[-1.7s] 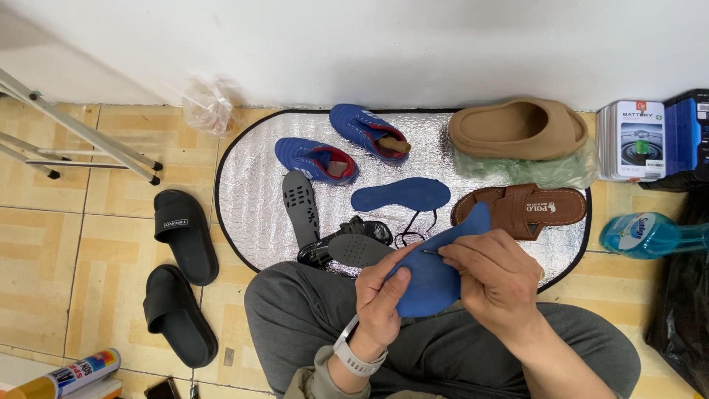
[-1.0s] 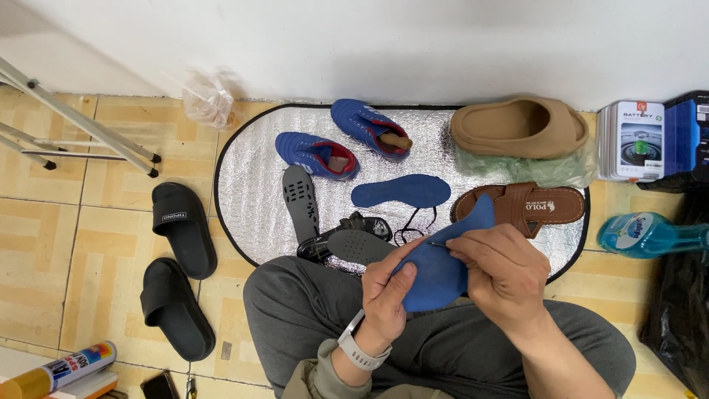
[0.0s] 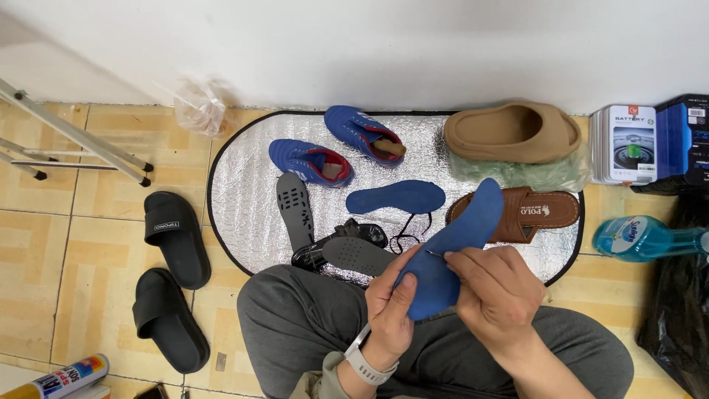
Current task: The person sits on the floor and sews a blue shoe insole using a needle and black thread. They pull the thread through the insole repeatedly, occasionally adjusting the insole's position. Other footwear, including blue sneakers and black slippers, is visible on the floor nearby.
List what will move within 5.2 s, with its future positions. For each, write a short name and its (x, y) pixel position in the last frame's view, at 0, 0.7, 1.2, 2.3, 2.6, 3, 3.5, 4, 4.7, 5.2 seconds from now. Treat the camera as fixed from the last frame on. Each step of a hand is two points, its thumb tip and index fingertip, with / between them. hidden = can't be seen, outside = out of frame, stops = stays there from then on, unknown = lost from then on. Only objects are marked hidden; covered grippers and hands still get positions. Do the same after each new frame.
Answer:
right hand: (462, 270)/(448, 256) (456, 281)/(444, 265) (452, 284)/(443, 264) (453, 283)/(442, 265) (458, 277)/(447, 262) (465, 273)/(454, 255) (461, 272)/(451, 258) (455, 277)/(449, 259) stops

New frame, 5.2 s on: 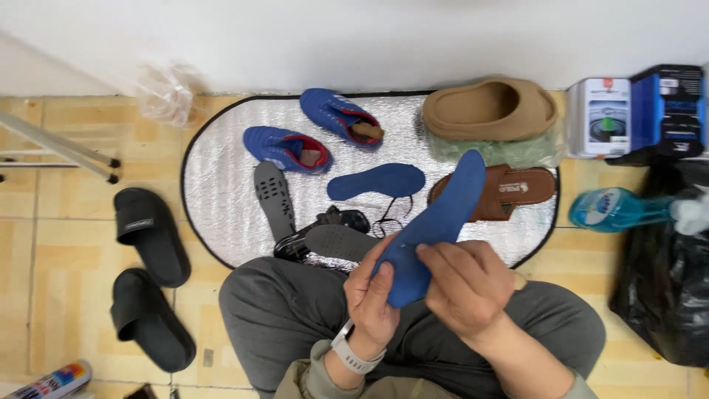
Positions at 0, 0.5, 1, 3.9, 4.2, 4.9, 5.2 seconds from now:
blue insole: (434, 228) (432, 231) (426, 234) (409, 250) (390, 273) (330, 227) (341, 210)
wooden-handled awl: (415, 247) (422, 242) (413, 254) (451, 302) (389, 312) (391, 203) (415, 140)
left hand: (384, 268)/(394, 237) (390, 268)/(400, 237) (389, 268)/(401, 236) (371, 287)/(377, 260) (374, 300)/(365, 269) (322, 214)/(358, 182) (289, 183)/(368, 164)
right hand: (433, 262)/(423, 243) (442, 256)/(427, 243) (434, 266)/(420, 252) (503, 327)/(495, 262) (387, 307)/(387, 299) (407, 212)/(409, 209) (436, 119)/(421, 140)

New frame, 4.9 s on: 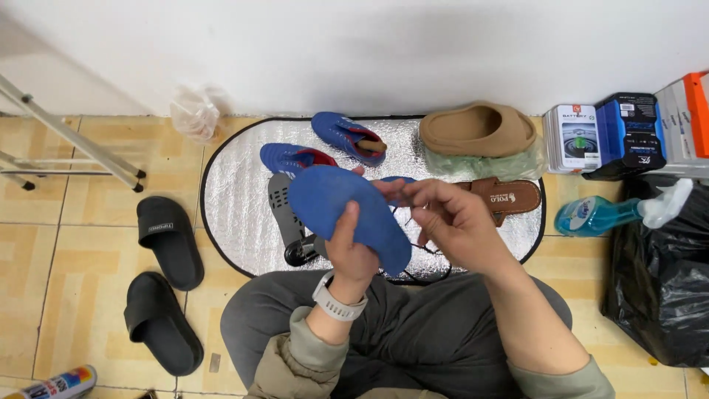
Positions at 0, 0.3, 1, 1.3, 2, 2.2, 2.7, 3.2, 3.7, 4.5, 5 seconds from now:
blue insole: (352, 214) (359, 205) stops
wooden-handled awl: (401, 201) (422, 150) (407, 184) (411, 181) (406, 190) (396, 191) (397, 197) (398, 194) (395, 193) (396, 191) (388, 202)
left hand: (348, 202)/(376, 180) (319, 179)/(381, 169) (344, 169)/(399, 188) (343, 168)/(396, 186) (348, 170)/(389, 196) (345, 160)/(380, 205) (349, 168)/(386, 211) (348, 168)/(390, 202) (344, 162)/(388, 198) stops
right hand: (414, 208)/(415, 206) (439, 133)/(426, 150) (422, 170)/(412, 175) (431, 172)/(420, 175) (419, 181)/(411, 184) (407, 176)/(409, 196) (409, 172)/(412, 199) (413, 166)/(410, 196) (409, 166)/(406, 196) (408, 169)/(401, 198) (404, 179)/(400, 202)

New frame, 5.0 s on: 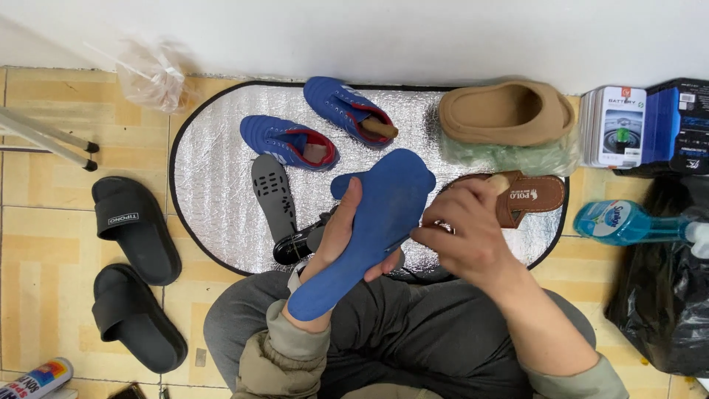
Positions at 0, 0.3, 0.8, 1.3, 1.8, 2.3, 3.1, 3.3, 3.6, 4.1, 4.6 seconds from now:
blue insole: (370, 234) (371, 230) (372, 224) (359, 201) (346, 223) (360, 297) (360, 323) (363, 325) (362, 324) (359, 325) (343, 256)
wooden-handled awl: (408, 236) (415, 222) (483, 175) (436, 183) (426, 214) (420, 303) (444, 339) (444, 340) (447, 338) (445, 338) (438, 238)
left hand: (344, 166)/(407, 223) (345, 165)/(408, 224) (334, 164)/(407, 199) (299, 192)/(367, 156) (282, 209)/(348, 166) (300, 307)/(351, 244) (299, 330)/(351, 264) (305, 331)/(358, 264) (303, 333)/(359, 263) (302, 330)/(361, 264) (270, 253)/(341, 185)
right hand: (433, 212)/(421, 233) (443, 195)/(426, 221) (494, 167)/(485, 173) (446, 194)/(430, 183) (433, 240)/(429, 204) (431, 328)/(430, 305) (431, 346)/(426, 328) (435, 340)/(430, 324) (434, 345)/(428, 324) (436, 350)/(429, 327) (452, 255)/(435, 228)

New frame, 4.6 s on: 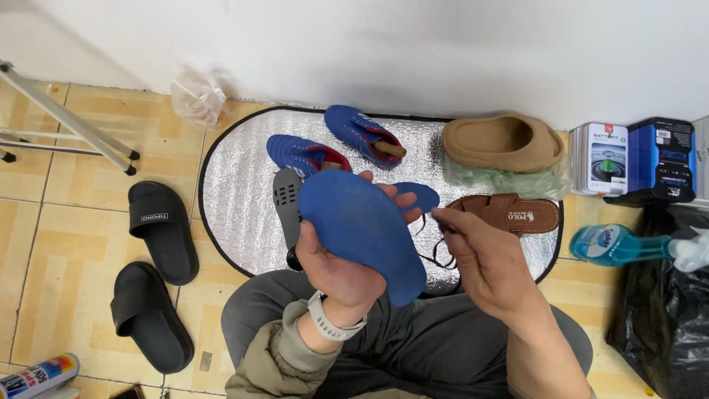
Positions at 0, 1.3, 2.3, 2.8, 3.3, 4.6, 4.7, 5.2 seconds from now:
blue insole: (363, 231) (366, 207) (366, 212) (366, 213) stops
wooden-handled awl: (441, 225) (405, 217) (408, 216) (402, 220) (398, 222) (407, 214) (402, 217) (399, 219)
left hand: (307, 223)/(363, 176) (329, 217)/(372, 172) (328, 217)/(371, 176) (329, 219)/(373, 175) (331, 219)/(374, 176) (337, 222)/(381, 180) stops
right hand: (452, 240)/(438, 216) (412, 231)/(409, 220) (415, 236)/(408, 221) (413, 238)/(405, 223) (410, 235)/(404, 218) (413, 231)/(408, 216) (414, 235)/(406, 216) (409, 238)/(403, 217)

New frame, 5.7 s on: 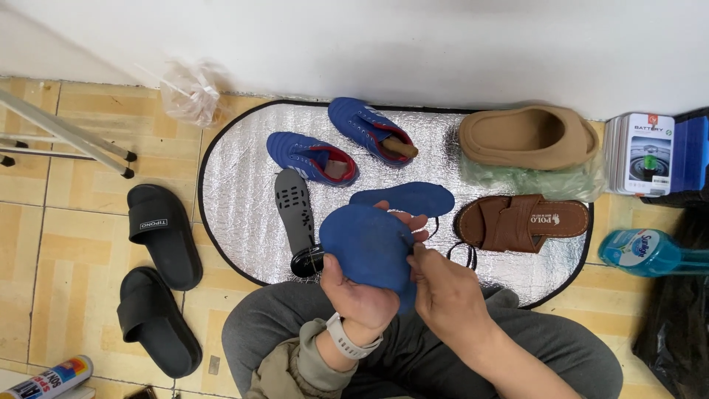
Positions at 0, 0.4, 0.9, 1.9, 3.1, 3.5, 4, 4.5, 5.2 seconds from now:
blue insole: (369, 249) (383, 251) (386, 248) (385, 247) (387, 249) (391, 251) (392, 253) (391, 253) (393, 261)
wooden-handled awl: (410, 246) (468, 235) (466, 231) (435, 232) (426, 242) (436, 233) (440, 231) (440, 230) (434, 242)
left hand: (328, 255)/(383, 205) (333, 234)/(393, 203) (334, 234)/(396, 201) (334, 234)/(395, 199) (336, 232)/(396, 200) (339, 232)/(399, 200) (339, 233)/(403, 198) (339, 230)/(403, 198) (346, 227)/(392, 191)
right hand: (418, 271)/(413, 254) (462, 238)/(446, 229) (452, 236)/(443, 225) (446, 248)/(437, 230) (441, 251)/(432, 236) (449, 249)/(438, 232) (467, 232)/(437, 237) (460, 229)/(437, 235) (463, 236)/(435, 237)

